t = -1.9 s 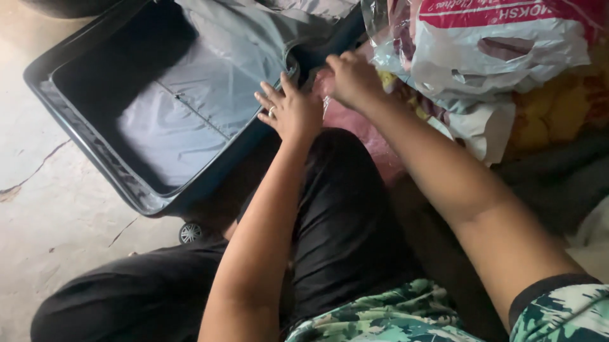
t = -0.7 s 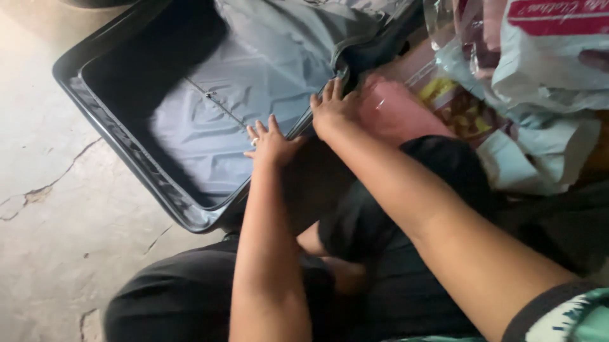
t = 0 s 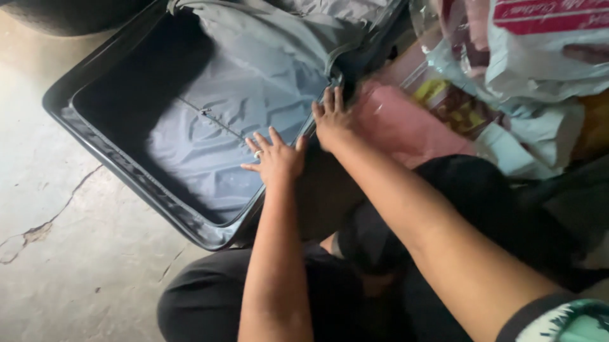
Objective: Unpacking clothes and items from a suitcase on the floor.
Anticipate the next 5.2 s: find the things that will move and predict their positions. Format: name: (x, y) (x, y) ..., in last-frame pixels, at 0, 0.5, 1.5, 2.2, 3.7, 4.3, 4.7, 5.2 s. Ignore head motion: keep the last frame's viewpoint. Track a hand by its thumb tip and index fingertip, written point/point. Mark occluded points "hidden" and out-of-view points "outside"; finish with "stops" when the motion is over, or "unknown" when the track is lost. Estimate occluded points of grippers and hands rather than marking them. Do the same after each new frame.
open dark suitcase with grey lining: (219, 95) (247, 85) (430, 62) stops
left hand: (304, 137)/(268, 128) (328, 113)/(293, 92) (529, 73)/(536, 35) outside (595, 138)/(526, 126) (570, 162)/(517, 136) outside outside
right hand: (323, 130)/(316, 99) (339, 133)/(331, 87) (521, 85)/(552, 22) outside outside outside outside outside

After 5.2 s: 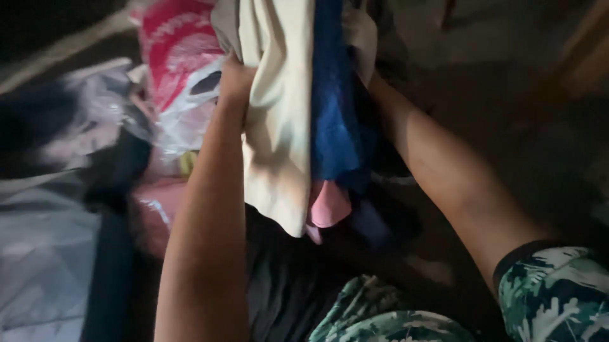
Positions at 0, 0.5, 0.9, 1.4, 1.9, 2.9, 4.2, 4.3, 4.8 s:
bundle of cream, blue and pink clothes: (314, 109) (178, 152) (206, 178) (227, 156) (228, 148) (177, 147) (170, 91) stops
grey-brown trousers: (361, 69) (292, 68) (286, 81) (296, 72) (294, 62) (261, 75) (176, 149) (178, 149) (152, 166)
left hand: (277, 63)/(255, 45) (118, 116)/(94, 110) (151, 157)/(163, 153) (202, 144)/(207, 147) (200, 147)/(203, 146) (136, 189)/(108, 171) (93, 173)/(141, 160) (93, 174)/(131, 160) (90, 205)/(92, 196)
right hand: (313, 74)/(317, 66) (185, 94)/(181, 86) (200, 133)/(183, 123) (237, 109)/(219, 97) (236, 104)/(217, 93) (238, 123)/(243, 122) (95, 175)/(109, 179) (94, 178)/(114, 184) (165, 160)/(174, 123)

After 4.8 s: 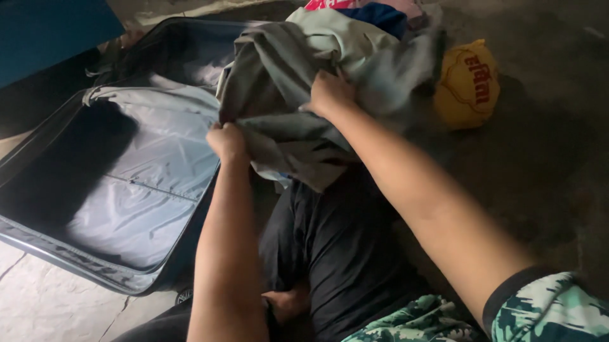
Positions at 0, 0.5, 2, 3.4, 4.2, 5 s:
grey-brown trousers: (295, 109) (291, 126) (258, 137) (253, 168) (256, 177) (229, 192)
left hand: (229, 125)/(232, 118) (236, 122)/(211, 107) (196, 140)/(189, 129) (197, 144)/(156, 114) (261, 156)/(238, 134) (203, 180)/(174, 162)
right hand: (302, 109)/(322, 77) (220, 93)/(229, 92) (226, 115)/(212, 98) (258, 132)/(242, 99) (310, 133)/(316, 99) (314, 127)/(317, 95)

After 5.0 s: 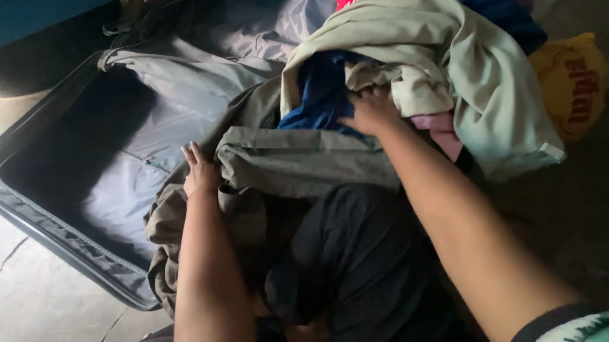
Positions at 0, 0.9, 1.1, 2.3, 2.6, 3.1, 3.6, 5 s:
grey-brown trousers: (243, 181) (232, 178) (239, 168) (226, 181) (226, 175) (232, 167) (233, 170) (218, 164)
left hand: (218, 165)/(189, 144) (170, 176)/(162, 183) (160, 180)/(150, 194) (191, 183)/(187, 195) (189, 187)/(187, 201) (186, 176)/(190, 186) (180, 171)/(181, 180) (199, 190)/(194, 191)
right hand: (338, 122)/(346, 89) (346, 132)/(346, 101) (341, 131)/(344, 98) (191, 117)/(186, 97) (218, 162)/(208, 111) (240, 173)/(246, 163) (230, 162)/(240, 152) (219, 175)/(211, 168)

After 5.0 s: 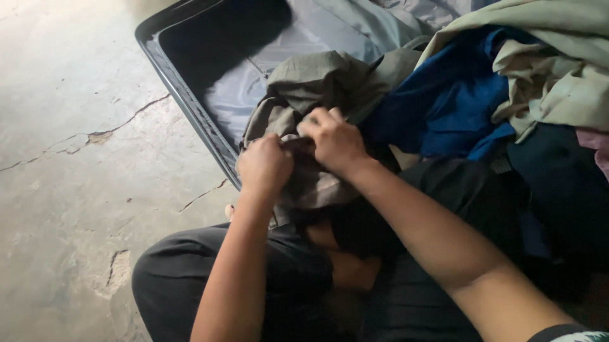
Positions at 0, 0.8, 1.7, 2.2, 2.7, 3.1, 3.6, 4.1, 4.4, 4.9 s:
grey-brown trousers: (309, 128) (314, 133) (283, 126) (270, 132) (273, 123) (275, 118) (277, 121) (287, 128) (287, 132) (282, 124)
left hand: (284, 150)/(278, 149) (280, 155)/(261, 127) (179, 120)/(144, 107) (184, 124)/(164, 123) (240, 133)/(228, 139) (257, 135)/(234, 135) (252, 136)/(195, 126) (275, 149)/(275, 103) (271, 132)/(269, 124) (245, 121)/(246, 119)
right hand: (307, 140)/(301, 131) (312, 126)/(328, 120) (335, 107)/(324, 99) (275, 174)/(259, 146) (273, 180)/(263, 136) (286, 156)/(271, 144) (329, 143)/(341, 139) (330, 139)/(334, 131) (309, 153)/(310, 111) (304, 131)/(313, 135)

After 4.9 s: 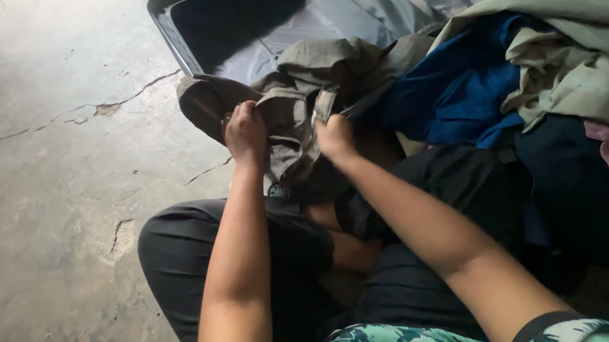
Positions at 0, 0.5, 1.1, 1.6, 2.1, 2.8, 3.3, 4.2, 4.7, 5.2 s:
grey-brown trousers: (290, 112) (294, 99) (280, 96) (271, 101) (266, 103) (290, 90) (314, 88) (318, 90) (315, 89) (313, 85)
left hand: (255, 107)/(256, 105) (244, 104)/(247, 98) (249, 113)/(253, 106) (267, 118)/(268, 113) (247, 117)/(251, 117) (230, 110)/(229, 109) (268, 124)/(271, 117) (284, 114)/(287, 110) (261, 99)/(270, 105) (286, 112)/(287, 103)
right hand: (312, 120)/(320, 126) (339, 81)/(347, 74) (299, 107)/(288, 100) (305, 108)/(293, 105) (300, 110)/(286, 102) (373, 50)/(363, 28) (405, 51)/(399, 30) (326, 107)/(318, 95) (345, 92)/(326, 80) (315, 111)/(308, 111)

